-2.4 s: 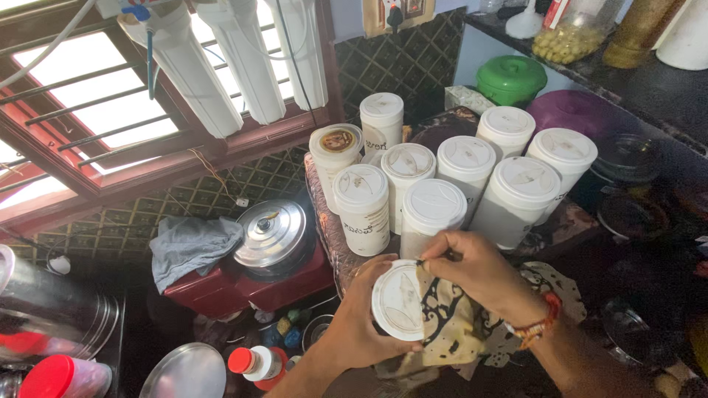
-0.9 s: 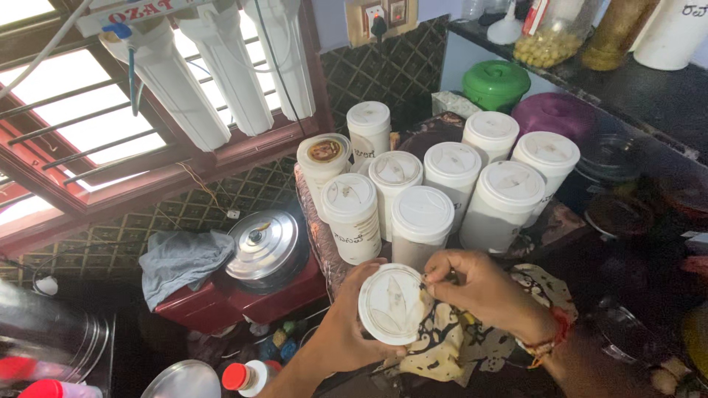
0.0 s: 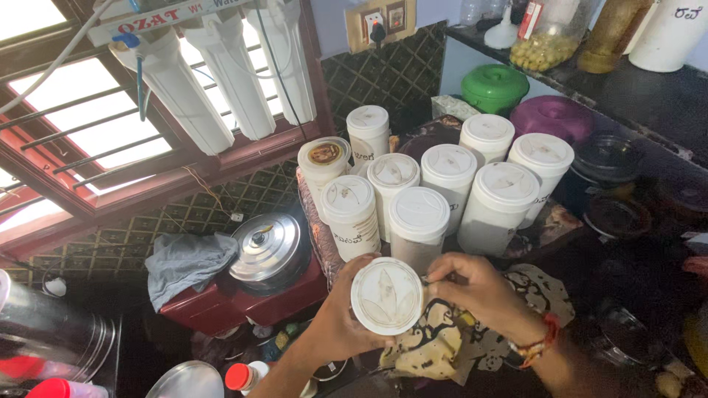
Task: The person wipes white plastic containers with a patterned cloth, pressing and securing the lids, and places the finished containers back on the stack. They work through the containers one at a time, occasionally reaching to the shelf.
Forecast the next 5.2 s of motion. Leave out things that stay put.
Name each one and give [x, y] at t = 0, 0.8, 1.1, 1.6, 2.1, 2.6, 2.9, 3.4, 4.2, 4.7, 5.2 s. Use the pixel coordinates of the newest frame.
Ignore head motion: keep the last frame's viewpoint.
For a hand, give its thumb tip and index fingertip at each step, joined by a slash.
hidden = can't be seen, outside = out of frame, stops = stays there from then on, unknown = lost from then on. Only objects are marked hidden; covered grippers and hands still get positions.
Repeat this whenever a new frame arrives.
left hand: [394, 350]/[370, 259] [392, 352]/[368, 261] [391, 348]/[366, 260] [391, 346]/[365, 258] [397, 349]/[368, 261] [399, 347]/[366, 259] [392, 343]/[372, 257] [410, 344]/[355, 270] [408, 349]/[367, 265] [403, 354]/[372, 263] [390, 362]/[376, 263]
right hand: [434, 291]/[434, 286] [427, 266]/[428, 258] [420, 271]/[426, 263] [422, 298]/[421, 294] [413, 266]/[413, 267] [417, 266]/[417, 267] [420, 279]/[421, 280] [420, 288]/[421, 279] [422, 283]/[426, 279] [412, 276]/[414, 274] [427, 295]/[426, 289]

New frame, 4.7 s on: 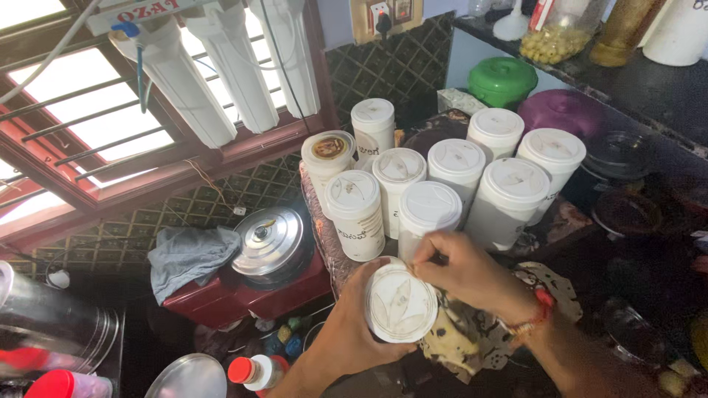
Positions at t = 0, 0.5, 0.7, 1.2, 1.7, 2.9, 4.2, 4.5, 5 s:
white plastic container with leaf-embossed lid: [400, 303] [401, 305] [400, 309] [401, 307] [397, 301] [383, 300] [391, 297] [397, 300] [400, 301]
beige cloth with black pattern: [467, 334] [460, 345] [460, 347] [467, 337] [463, 344] [445, 345] [455, 340] stops
left hand: [411, 351]/[378, 260] [398, 359]/[382, 259] [425, 356]/[365, 272] [411, 356]/[380, 265] [405, 351]/[377, 262] [396, 341]/[361, 265] [396, 338]/[368, 257] [400, 346]/[379, 259] [404, 348]/[382, 257]
right hand: [419, 272]/[420, 270] [433, 291]/[432, 285] [433, 291]/[436, 287] [418, 279]/[421, 274] [429, 288]/[431, 284] [411, 284]/[414, 281] [416, 275]/[420, 275] [415, 269]/[417, 267] [422, 260]/[421, 254]

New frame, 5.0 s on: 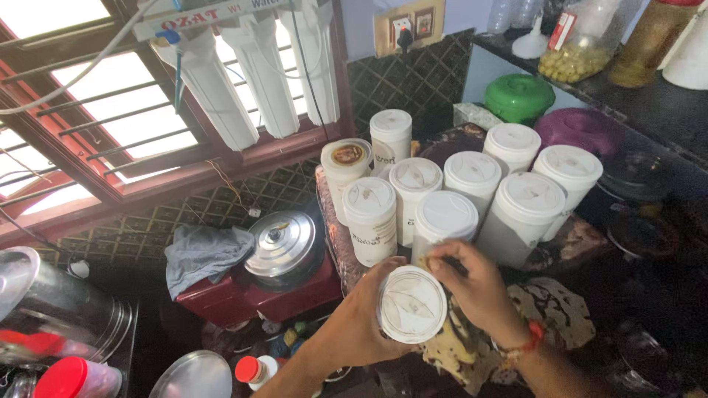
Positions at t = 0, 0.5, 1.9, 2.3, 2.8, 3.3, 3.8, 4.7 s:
white plastic container with leaf-embossed lid: [412, 304] [399, 295] [404, 285] [405, 281] [410, 280] [412, 285] [415, 282] [400, 287]
beige cloth with black pattern: [465, 345] [454, 335] [446, 355] [434, 346] [442, 355] [453, 356] [447, 356] [437, 346]
left hand: [413, 350]/[396, 260] [420, 339]/[363, 263] [418, 321]/[375, 256] [425, 320]/[372, 254] [432, 318]/[377, 253] [428, 328]/[390, 251] [428, 320]/[391, 249] [402, 337]/[378, 252]
right hand: [435, 266]/[433, 260] [449, 263]/[447, 258] [408, 319]/[389, 296] [423, 329]/[403, 298] [431, 327]/[412, 296] [421, 294]/[410, 279] [432, 324]/[411, 310] [434, 318]/[426, 311]

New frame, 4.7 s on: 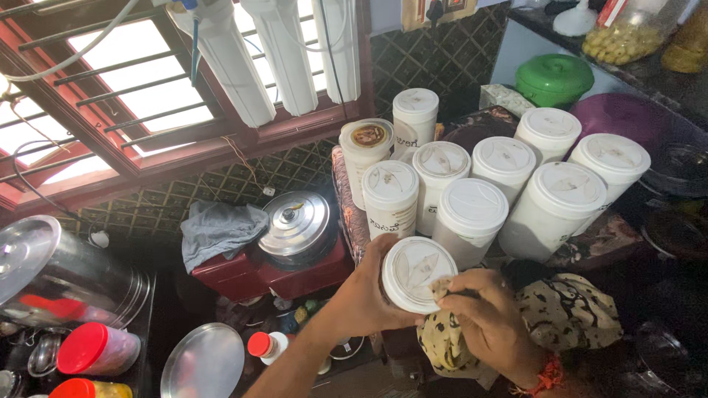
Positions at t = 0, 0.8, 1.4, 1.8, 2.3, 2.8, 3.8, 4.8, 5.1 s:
white plastic container with leaf-embossed lid: [419, 275] [412, 274] [410, 273] [413, 271] [416, 278] [408, 285] [404, 286] stops
beige cloth with black pattern: [456, 337] [450, 337] [453, 339] [491, 313] [468, 327] [472, 344] [467, 341] [495, 309] [457, 341]
left hand: [420, 327]/[397, 238] [439, 303]/[375, 252] [439, 301]/[372, 253] [433, 300]/[373, 251] [432, 318]/[379, 245] [431, 322]/[377, 256] [428, 323]/[373, 258] [429, 313]/[372, 254] [430, 317]/[371, 255]
right hand: [453, 308]/[446, 301] [448, 312]/[438, 295] [459, 299]/[449, 287] [438, 303]/[437, 294] [488, 264]/[483, 258] [449, 270]/[443, 260] [448, 274]/[438, 259] [453, 315]/[440, 300] [458, 293]/[447, 278]

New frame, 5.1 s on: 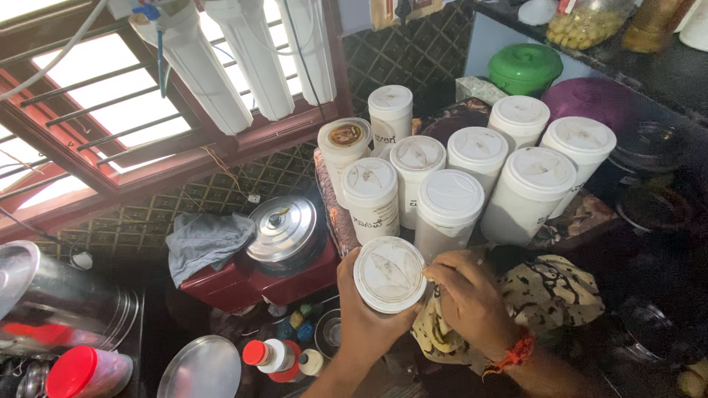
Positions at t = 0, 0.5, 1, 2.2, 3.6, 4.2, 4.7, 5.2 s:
white plastic container with leaf-embossed lid: [389, 275] [391, 272] [397, 274] stops
beige cloth with black pattern: [446, 329] [443, 328] [440, 333] [483, 301] [450, 335] [451, 332] [442, 334] [448, 333]
left hand: [419, 308]/[357, 252] [422, 303]/[355, 252] [424, 308]/[357, 257] [424, 308]/[372, 247] stops
right hand: [445, 283]/[433, 269] [442, 280]/[430, 266] [439, 288]/[434, 276] [422, 317]/[420, 301] [449, 292]/[444, 283] [447, 279]/[442, 268] [442, 305]/[433, 290] [446, 290]/[434, 283]

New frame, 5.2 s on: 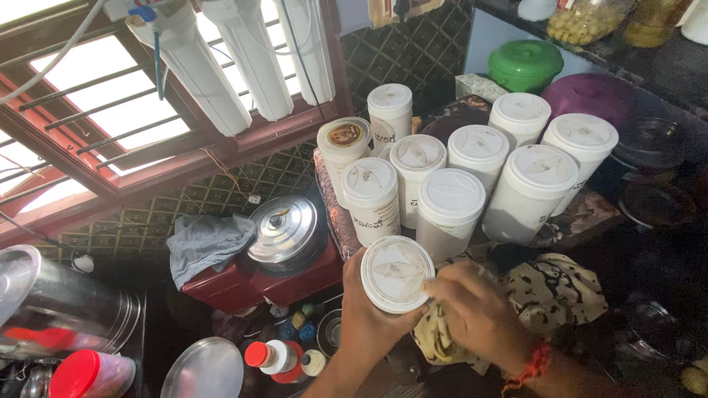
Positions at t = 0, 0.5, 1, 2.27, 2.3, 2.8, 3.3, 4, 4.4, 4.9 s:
white plastic container with leaf-embossed lid: [397, 274] [398, 274] [398, 274] [406, 276] [407, 276] [410, 280] [410, 286] [415, 287] [411, 285] [410, 283]
beige cloth with black pattern: [445, 334] [453, 330] [444, 334] [487, 295] [490, 295] [494, 300] [466, 348] [478, 344] stops
left hand: [425, 307]/[367, 248] [425, 309]/[369, 248] [428, 305]/[370, 250] [429, 307]/[375, 252] [430, 304]/[374, 252] [433, 306]/[377, 256] [441, 315]/[388, 258] [446, 320]/[397, 254] stops
right hand: [442, 290]/[430, 284] [442, 280]/[430, 264] [427, 294]/[426, 282] [424, 315]/[418, 301] [421, 313]/[415, 301] [421, 315]/[421, 306] [408, 267]/[411, 261] [438, 283]/[417, 268] [428, 308]/[413, 292] [424, 303]/[415, 294]

